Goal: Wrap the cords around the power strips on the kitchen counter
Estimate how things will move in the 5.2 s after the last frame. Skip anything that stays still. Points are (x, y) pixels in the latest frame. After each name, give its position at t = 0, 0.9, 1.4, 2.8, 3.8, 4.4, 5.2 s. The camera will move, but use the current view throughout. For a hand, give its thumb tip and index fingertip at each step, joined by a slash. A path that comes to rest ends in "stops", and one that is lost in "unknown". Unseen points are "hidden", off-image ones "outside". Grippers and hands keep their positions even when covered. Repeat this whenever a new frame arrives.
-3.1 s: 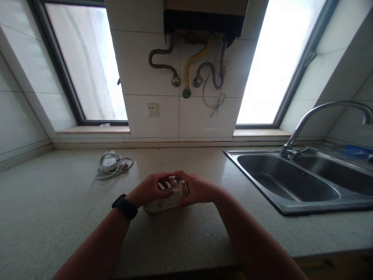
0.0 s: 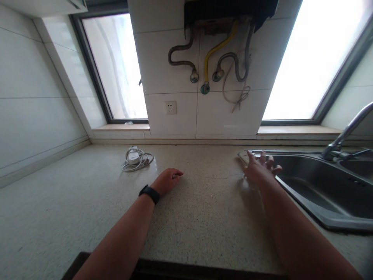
white power strip with green sockets and cord: (136, 159) (136, 159) hidden (205, 186) (196, 178) (210, 164) (234, 159)
left hand: (179, 177)/(183, 175) (151, 156)/(143, 148) unknown
right hand: (246, 162)/(249, 151) (197, 187)/(199, 170) (198, 188)/(198, 172) (224, 157)/(220, 161) (212, 182)/(209, 166) (226, 157)/(231, 140) (233, 150)/(244, 141)

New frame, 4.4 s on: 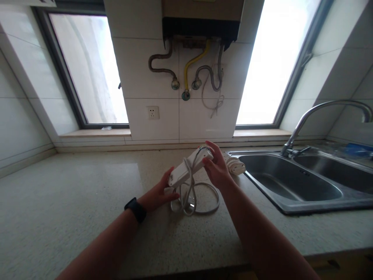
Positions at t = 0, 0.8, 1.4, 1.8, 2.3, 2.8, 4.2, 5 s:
white power strip with green sockets and cord: (189, 166) (211, 160) (198, 160) (186, 168) (177, 170) (169, 165) (183, 165) (167, 169)
left hand: (177, 195)/(174, 167) (156, 166)/(159, 166) (157, 167)/(160, 167) (160, 168)/(163, 169) (170, 183)/(166, 165) (155, 169)/(156, 166) (173, 189)/(175, 169) (173, 183)/(168, 165)
right hand: (203, 159)/(208, 143) (210, 152)/(220, 144) (212, 150)/(217, 148) (207, 153)/(209, 156) (191, 162)/(196, 156) (191, 163)/(195, 151) (182, 168)/(184, 164) (176, 180)/(173, 162)

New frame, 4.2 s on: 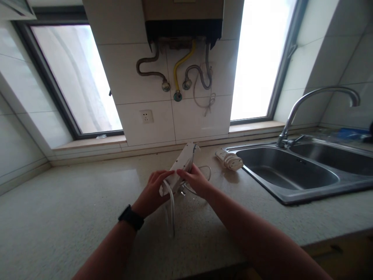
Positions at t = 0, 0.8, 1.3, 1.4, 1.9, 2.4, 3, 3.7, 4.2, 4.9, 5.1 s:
white power strip with green sockets and cord: (180, 166) (163, 172) (156, 169) (156, 169) (157, 169) (165, 162) (163, 177) (151, 172) (162, 184) (173, 203) (169, 191)
left hand: (172, 192)/(172, 172) (170, 186)/(165, 168) (151, 169)/(151, 167) (150, 168)/(151, 166) (150, 168)/(153, 164) (164, 178)/(160, 182) (169, 185)/(161, 166) (157, 176)/(147, 166) (165, 192)/(163, 176) (176, 216)/(179, 188) (173, 202)/(171, 180)
right hand: (178, 170)/(180, 166) (174, 182)/(169, 164) (182, 167)/(180, 168) (182, 164)/(180, 167) (182, 170)/(178, 163) (181, 166)/(184, 157) (177, 171)/(177, 165) (181, 188)/(179, 187) (180, 184)/(181, 182) (179, 181)/(181, 185) (182, 177)/(182, 181)

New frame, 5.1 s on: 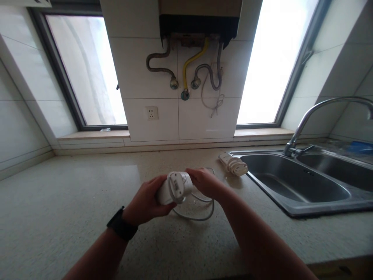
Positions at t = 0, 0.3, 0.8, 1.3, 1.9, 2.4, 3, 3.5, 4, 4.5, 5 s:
white power strip with green sockets and cord: (170, 191) (156, 176) (162, 180) (166, 185) (166, 184) (176, 210) (173, 204) (179, 212) (173, 196) (160, 178) (162, 181)
left hand: (174, 203)/(174, 180) (166, 178)/(160, 172) (166, 186)/(160, 178) (171, 194)/(163, 191) (169, 192)/(165, 190) (178, 226)/(184, 204) (175, 221)/(182, 197) (177, 230)/(183, 207) (178, 209)/(180, 190) (168, 179)/(162, 170) (168, 187)/(162, 174)
right hand: (184, 177)/(185, 181) (184, 179)/(186, 181) (181, 191)/(186, 190) (176, 199)/(182, 197) (189, 173)/(192, 173) (200, 161)/(202, 164) (180, 194)/(173, 190) (186, 186)/(188, 184) (181, 177)/(187, 184) (179, 183)/(181, 183) (186, 188)/(185, 190)

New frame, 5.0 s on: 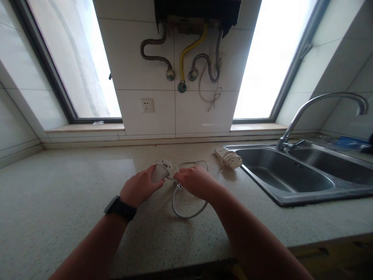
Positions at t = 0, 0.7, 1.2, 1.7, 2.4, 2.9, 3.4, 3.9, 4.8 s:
white power strip with green sockets and cord: (158, 173) (167, 182) (173, 194) (166, 172) (153, 166) (143, 166) (160, 182) (165, 201) (170, 203)
left hand: (164, 179)/(158, 167) (168, 190)/(168, 174) (169, 205)/(179, 184) (171, 181)/(165, 161) (159, 171)/(150, 153) (151, 160)/(145, 149) (164, 191)/(164, 167) (167, 213)/(175, 198) (169, 218)/(180, 199)
right hand: (182, 180)/(181, 182) (181, 171)/(179, 170) (177, 176)/(175, 177) (176, 172)/(179, 178) (174, 175)/(177, 182) (174, 170)/(174, 174) (175, 183)/(179, 179) (169, 199)/(172, 190) (172, 191)/(175, 184)

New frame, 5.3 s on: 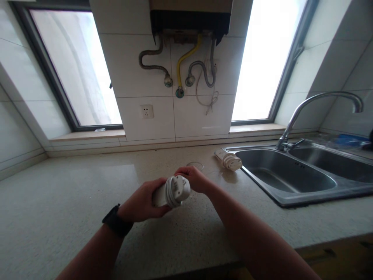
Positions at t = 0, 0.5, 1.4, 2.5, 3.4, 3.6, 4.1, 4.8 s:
white power strip with green sockets and cord: (168, 193) (146, 172) (159, 181) (173, 203) (158, 173) (146, 170) (145, 167) (168, 191)
left hand: (171, 208)/(175, 182) (152, 168)/(151, 165) (164, 186)/(159, 178) (175, 221)/(183, 199) (165, 175)/(161, 165) (154, 166)/(151, 161) (154, 167)/(150, 165) (174, 209)/(175, 182)
right hand: (175, 176)/(175, 180) (180, 178)/(181, 184) (172, 190)/(178, 189) (178, 178)/(178, 181) (177, 181)/(174, 185) (173, 170)/(173, 174) (174, 181)/(177, 183) (174, 187)/(175, 184)

